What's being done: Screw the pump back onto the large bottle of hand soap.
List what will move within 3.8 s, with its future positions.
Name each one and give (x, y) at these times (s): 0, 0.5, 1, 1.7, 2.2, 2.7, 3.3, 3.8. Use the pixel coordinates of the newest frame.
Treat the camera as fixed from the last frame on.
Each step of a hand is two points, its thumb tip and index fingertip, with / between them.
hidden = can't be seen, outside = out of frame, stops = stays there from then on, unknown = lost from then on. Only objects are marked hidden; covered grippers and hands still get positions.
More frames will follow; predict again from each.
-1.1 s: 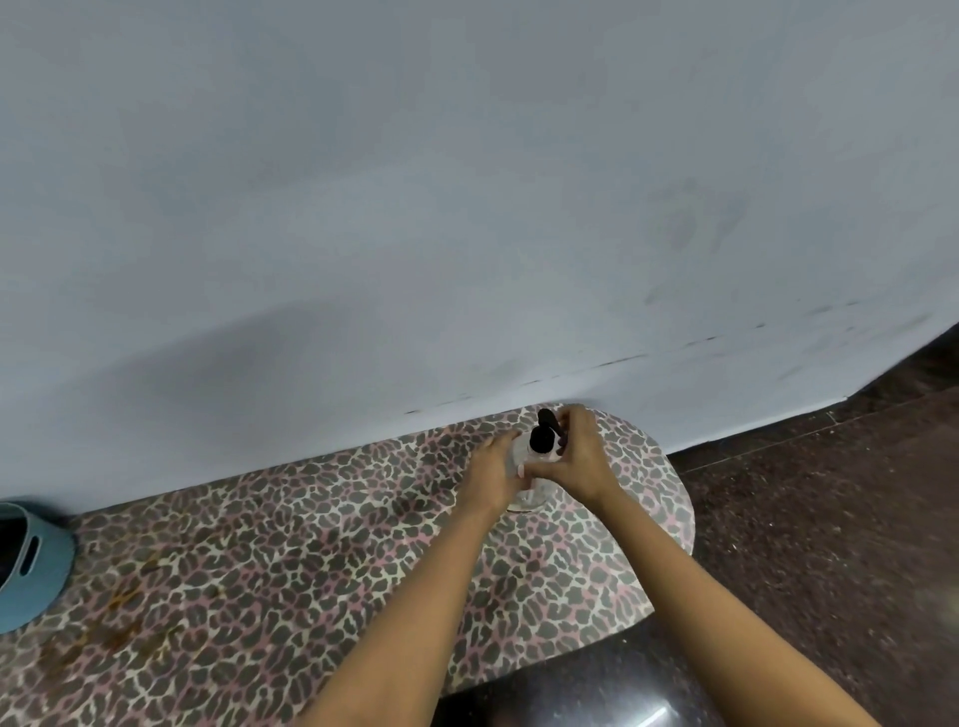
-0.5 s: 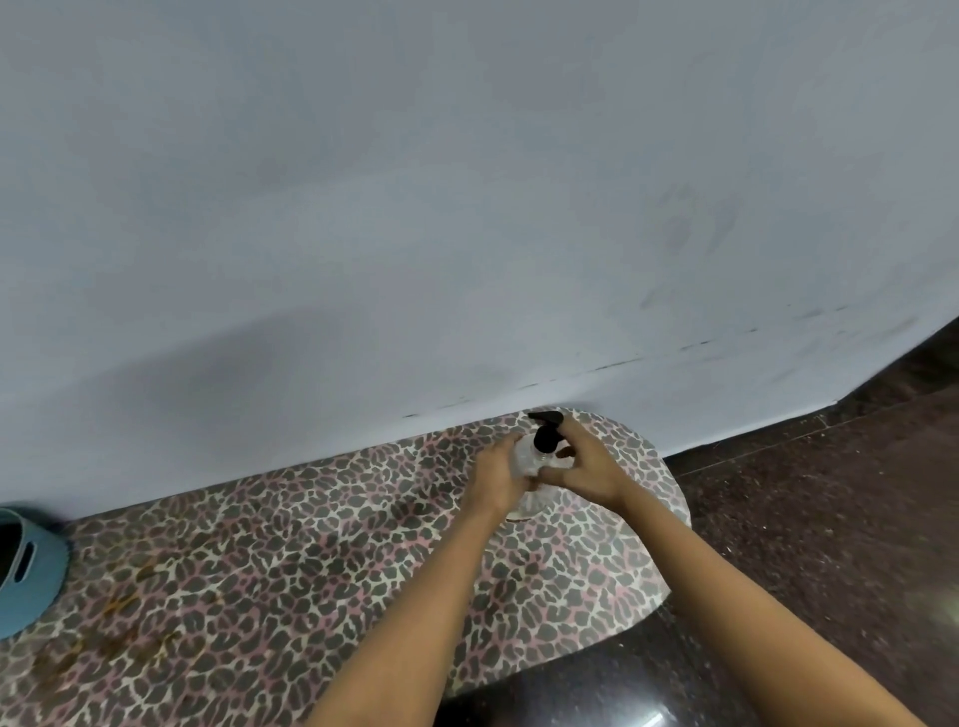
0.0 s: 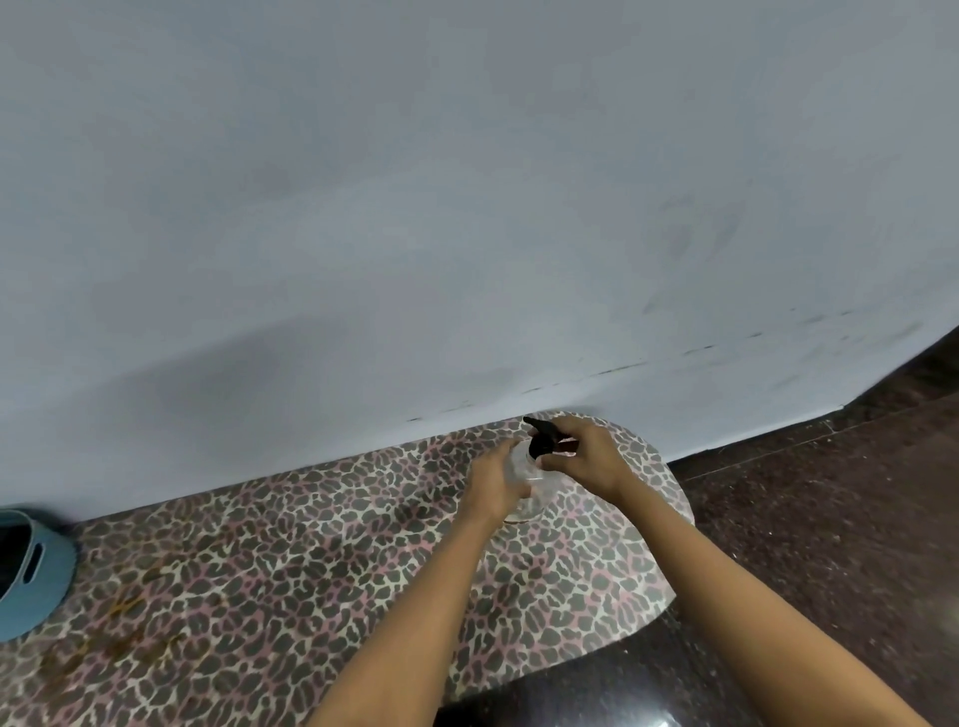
black soap pump: (544, 438) (542, 439) (543, 442) (543, 444) (536, 445) (539, 448) (540, 442) (560, 386)
large clear hand soap bottle: (529, 480) (525, 481) (527, 480) (527, 482) (523, 483) (525, 487) (526, 475) (546, 427)
left hand: (532, 486)/(516, 437) (530, 486)/(515, 438) (535, 490)/(515, 438) (530, 492)/(518, 442) (528, 490)/(512, 441) (528, 496)/(514, 441) (544, 488)/(515, 445) (554, 430)/(528, 389)
right hand: (540, 463)/(533, 439) (525, 478)/(530, 434) (532, 473)/(528, 437) (519, 472)/(548, 454) (528, 479)/(526, 436) (534, 475)/(527, 449) (524, 462)/(532, 444) (546, 405)/(552, 395)

